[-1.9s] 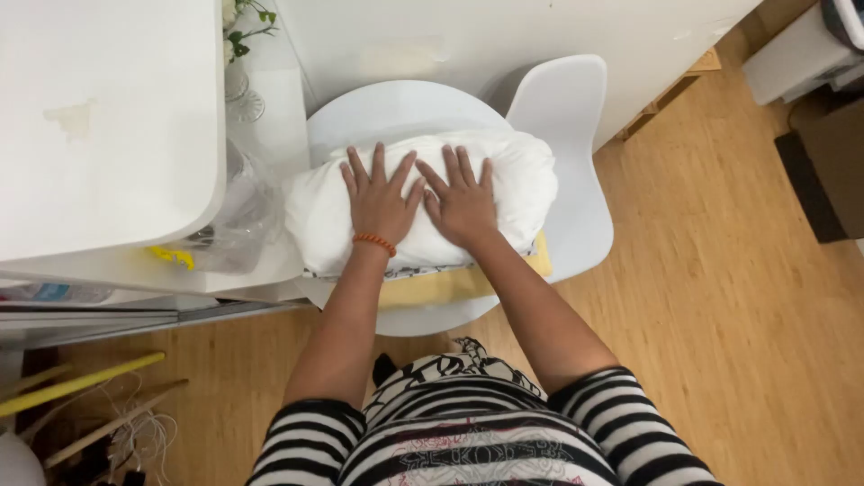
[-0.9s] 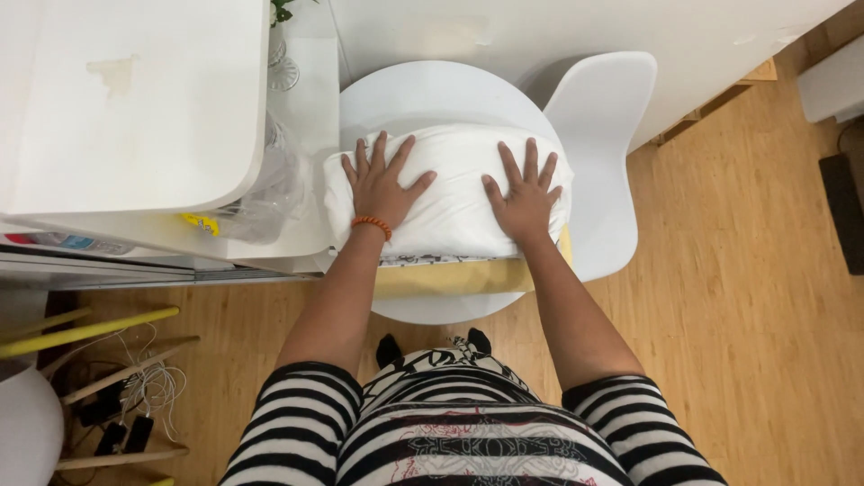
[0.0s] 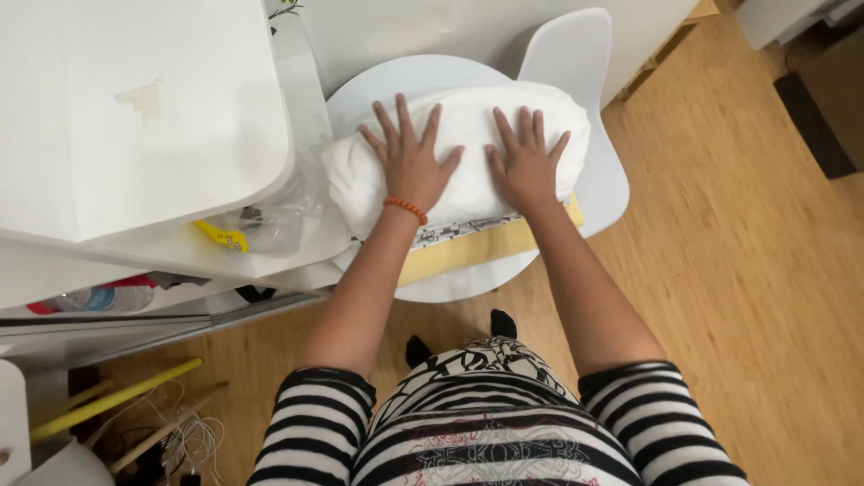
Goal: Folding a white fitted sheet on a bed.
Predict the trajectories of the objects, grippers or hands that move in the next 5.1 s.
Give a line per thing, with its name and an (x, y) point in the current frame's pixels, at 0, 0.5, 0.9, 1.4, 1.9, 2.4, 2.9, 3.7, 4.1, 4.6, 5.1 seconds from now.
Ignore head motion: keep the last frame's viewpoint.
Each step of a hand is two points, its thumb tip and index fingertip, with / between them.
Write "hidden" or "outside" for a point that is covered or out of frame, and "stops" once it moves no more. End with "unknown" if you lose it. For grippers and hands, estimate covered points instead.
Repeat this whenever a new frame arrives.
left hand: (458, 150)/(435, 110) (526, 221)/(530, 175) (611, 264)/(627, 216) (682, 326)/(736, 290) (626, 421)/(703, 407) outside outside outside outside outside outside
right hand: (488, 149)/(498, 111) (526, 221)/(544, 181) (609, 259)/(634, 225) (688, 320)/(735, 305) (635, 419)/(679, 432) outside outside outside outside outside outside

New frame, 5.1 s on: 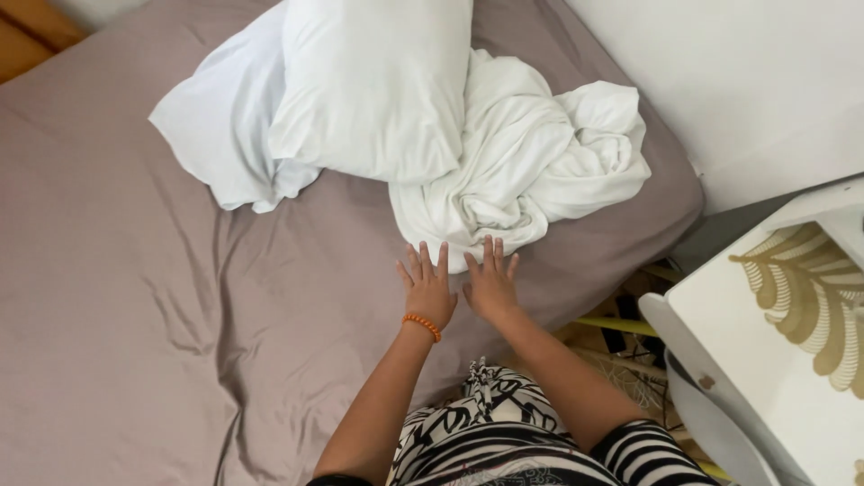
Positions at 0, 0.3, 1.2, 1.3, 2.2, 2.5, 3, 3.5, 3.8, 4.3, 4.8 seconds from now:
white fitted sheet: (524, 162) (524, 162) (514, 177) (506, 178) (360, 302) (397, 292) (382, 296) (305, 328) (323, 338) (343, 329) (341, 331)
left hand: (454, 295)/(441, 243) (469, 272)/(460, 232) (421, 287)/(422, 270) (405, 306)/(411, 286) outside (236, 461)/(217, 427) (218, 455)/(221, 436) outside outside/(120, 465) (217, 468)/(225, 437) (138, 468)/(163, 448)
right hand: (464, 287)/(467, 252) (491, 249)/(489, 234) (448, 302)/(439, 297) (451, 298)/(441, 300) (315, 349)/(303, 345) (280, 401)/(274, 401) (310, 400)/(300, 392) (352, 353)/(376, 312) (302, 406)/(267, 357) (309, 410)/(291, 361) (272, 419)/(260, 399)

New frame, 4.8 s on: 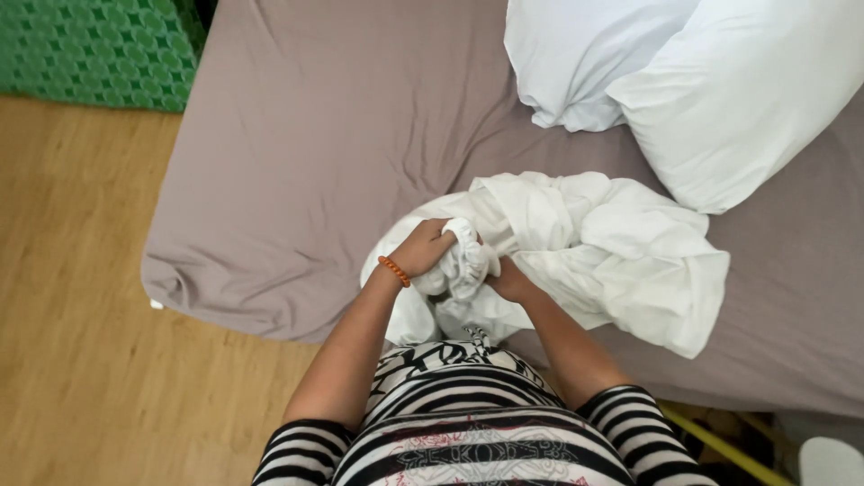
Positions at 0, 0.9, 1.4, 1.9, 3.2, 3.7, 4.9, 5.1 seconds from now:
white fitted sheet: (540, 257) (293, 96) (297, 120) (294, 149) (293, 157) (306, 143) (392, 124) (375, 167)
left hand: (456, 233)/(470, 234) (152, 33)/outside (339, 244)/(351, 221) (377, 261)/(366, 220) (350, 214)/(334, 207) (334, 211)/(350, 205) (274, 134)/(296, 137) (356, 215)/(358, 225)
right hand: (477, 278)/(473, 256) (373, 10)/outside (407, 256)/(406, 237) (399, 273)/(399, 259) (367, 247)/(367, 223) (373, 200)/(370, 210) (582, 112)/(564, 93) (540, 246)/(531, 238)

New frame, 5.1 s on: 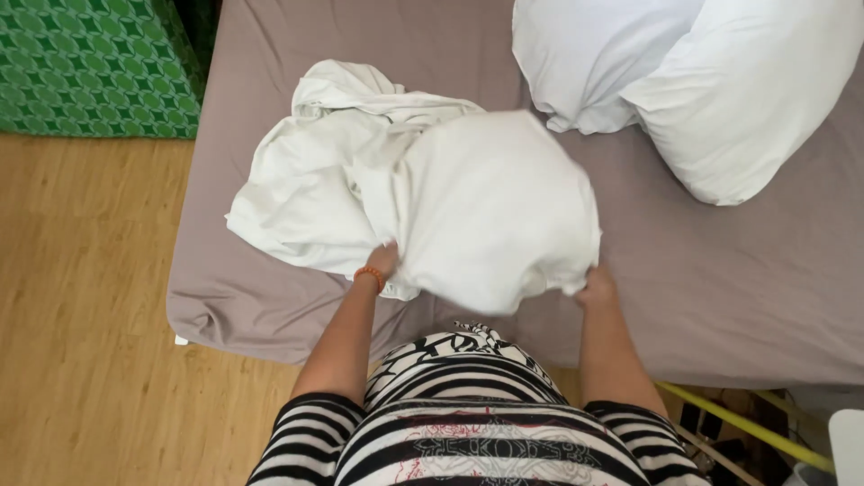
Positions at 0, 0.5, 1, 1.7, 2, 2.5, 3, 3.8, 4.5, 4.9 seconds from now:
white fitted sheet: (412, 189) (397, 199) (389, 201) (410, 233) (417, 230) (448, 94) (423, 151) (414, 158) (482, 181) (443, 196)
left hand: (394, 239)/(394, 249) (445, 293)/(440, 290) (408, 236)/(394, 239) (419, 324)/(425, 321) (421, 279)/(421, 283) (302, 89)/(295, 83) (399, 215)/(399, 202) (474, 256)/(463, 235) (443, 271)/(443, 269) (449, 315)/(446, 298)
right hand: (592, 258)/(580, 249) (493, 264)/(501, 213) (431, 282)/(428, 279) (462, 239)/(502, 227) (476, 244)/(472, 249) (648, 68)/(641, 60) (516, 263)/(518, 249) (492, 240)/(481, 239) (688, 170)/(641, 130) (576, 288)/(561, 285)

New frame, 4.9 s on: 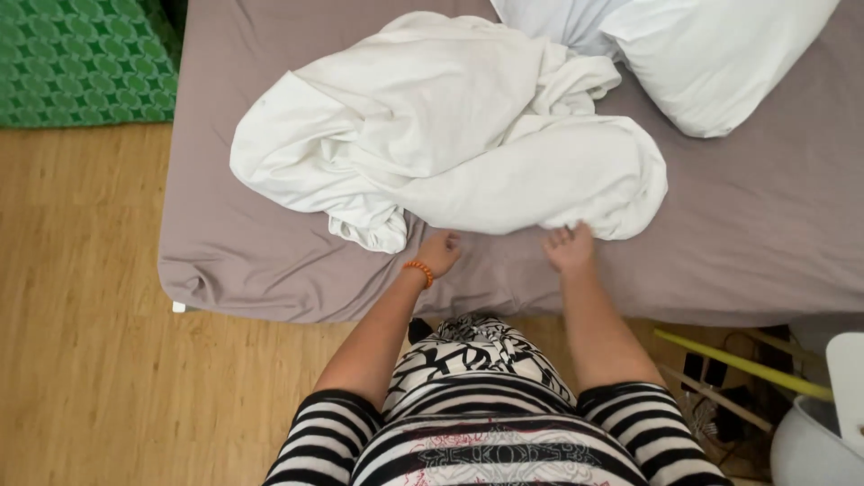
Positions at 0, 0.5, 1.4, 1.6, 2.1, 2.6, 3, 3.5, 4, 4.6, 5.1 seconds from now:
white fitted sheet: (445, 135) (431, 129) (430, 89) (433, 115) (436, 94) (439, 91) (467, 93) (456, 155) (455, 139) (433, 107) (390, 115)
left hand: (458, 249)/(455, 234) (391, 215)/(382, 208) (407, 190)/(406, 195) (405, 188)/(406, 196) (406, 161)/(416, 153) (356, 136)/(383, 120) (267, 123)/(281, 100) (357, 229)/(373, 227) (469, 258)/(452, 271) (379, 192)/(369, 188) (261, 116)/(258, 113)
right hand: (583, 220)/(567, 219) (464, 209)/(457, 211) (599, 31)/(602, 19) (502, 145)/(496, 147) (469, 119)/(442, 146) (451, 127)/(427, 125) (655, 86)/(616, 65) (546, 182)/(520, 182) (378, 239)/(375, 198) (416, 171)/(402, 171) (433, 193)/(432, 176)

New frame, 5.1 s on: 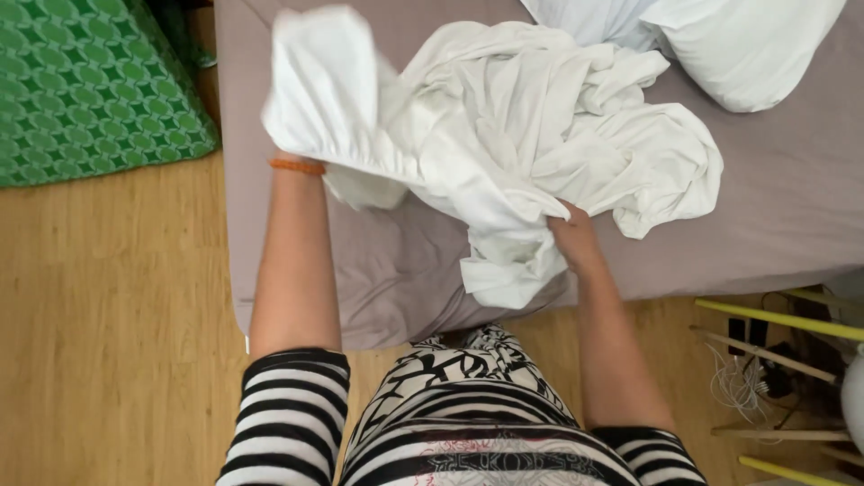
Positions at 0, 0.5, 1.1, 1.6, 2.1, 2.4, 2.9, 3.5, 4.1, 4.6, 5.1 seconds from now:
white fitted sheet: (499, 142) (462, 189) (423, 239) (381, 251) (387, 221) (366, 195) (334, 184) (263, 169) (295, 145) (194, 3) (204, 3)
left hand: (358, 159)/(350, 155) (322, 292)/(338, 283) (336, 371)/(327, 339) (245, 360)/(251, 345) (207, 302)/(220, 290) (222, 248)/(240, 255) (228, 211)/(245, 221) (102, 115)/(101, 97) (193, 111)/(212, 106) outside (98, 42)/(129, 41)
right hand: (549, 217)/(541, 199) (469, 290)/(476, 259) (320, 315)/(323, 310) (258, 336)/(271, 331) (226, 301)/(240, 297) (212, 288)/(231, 294) (128, 256)/(148, 256) (224, 318)/(231, 297) (193, 253)/(202, 241) (104, 56)/(111, 37) (93, 57)/(124, 40)

